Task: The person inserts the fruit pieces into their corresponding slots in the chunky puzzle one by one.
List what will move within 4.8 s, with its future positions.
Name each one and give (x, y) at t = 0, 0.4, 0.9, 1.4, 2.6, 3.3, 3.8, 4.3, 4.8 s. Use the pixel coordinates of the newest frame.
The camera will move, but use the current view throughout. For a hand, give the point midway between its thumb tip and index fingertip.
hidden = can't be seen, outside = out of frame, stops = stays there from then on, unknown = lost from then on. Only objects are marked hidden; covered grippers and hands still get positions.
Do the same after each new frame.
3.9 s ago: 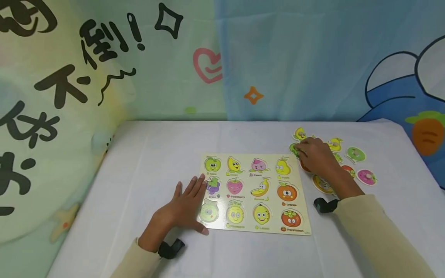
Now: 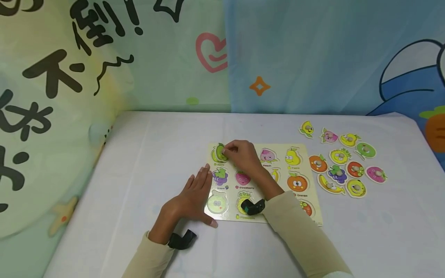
yellow mango puzzle piece: (307, 128) (307, 128) (307, 128) (307, 128) (307, 128) (307, 128) (307, 129) (301, 131) (287, 132)
right hand: (232, 150) (231, 150) (229, 151) (229, 151) (243, 145) (291, 135) (315, 126) (309, 131) (296, 128)

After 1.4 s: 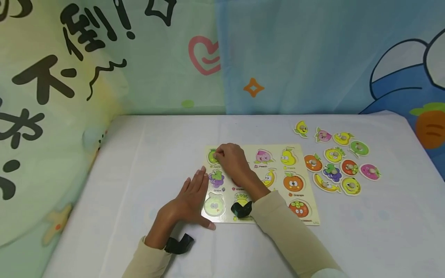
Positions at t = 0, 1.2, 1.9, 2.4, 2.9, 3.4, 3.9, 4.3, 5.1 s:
yellow mango puzzle piece: (301, 128) (301, 128) (301, 128) (302, 129) (296, 131) (282, 132) (257, 139) (241, 153) (237, 155)
right hand: (225, 153) (239, 147) (286, 135) (309, 125) (303, 131) (290, 128) (265, 139) (251, 153) (245, 155)

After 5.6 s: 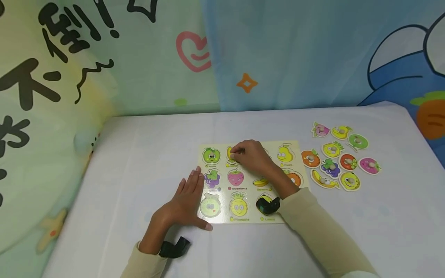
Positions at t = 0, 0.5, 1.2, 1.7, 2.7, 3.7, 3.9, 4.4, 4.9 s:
pink peach puzzle piece: (321, 130) (321, 130) (321, 130) (321, 130) (320, 131) (317, 131) (316, 132) (314, 131) (312, 133)
right hand: (240, 154) (240, 154) (240, 154) (245, 149) (332, 126) (325, 129) (324, 129) (321, 127) (319, 127)

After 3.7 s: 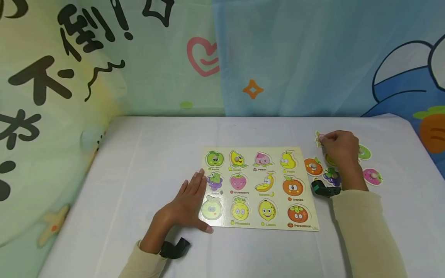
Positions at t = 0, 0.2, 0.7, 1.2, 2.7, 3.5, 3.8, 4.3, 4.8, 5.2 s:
pink peach puzzle piece: (321, 139) (320, 139) (318, 138) (315, 140) (268, 155) (262, 159) stops
right hand: (328, 137) (328, 138) (325, 135) (323, 134) (275, 154) (270, 157) (271, 157) (276, 156) (300, 146) (334, 136)

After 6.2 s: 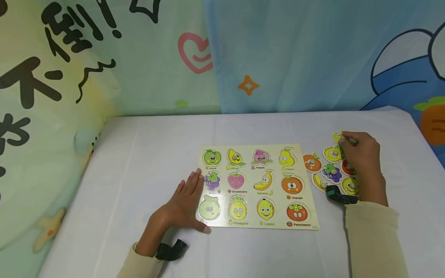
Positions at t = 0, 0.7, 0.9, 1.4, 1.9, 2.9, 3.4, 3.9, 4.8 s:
yellow pear puzzle piece: (339, 137) (337, 139) (341, 136) (329, 135) (305, 142) (286, 155) stops
right hand: (347, 134) (345, 136) (347, 133) (336, 133) (312, 139) (294, 152) (293, 155) (292, 156) (307, 146)

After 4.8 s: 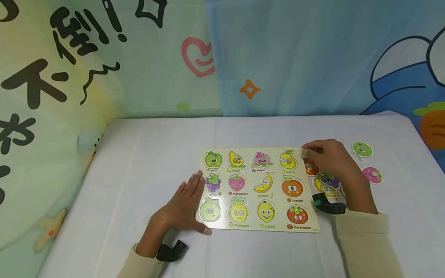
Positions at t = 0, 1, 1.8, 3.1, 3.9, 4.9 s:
purple grape puzzle piece: (330, 181) (330, 181) (329, 178) (317, 160) (269, 165) (215, 181)
right hand: (308, 149) (334, 150) (333, 177) (322, 159) (277, 165) (226, 178)

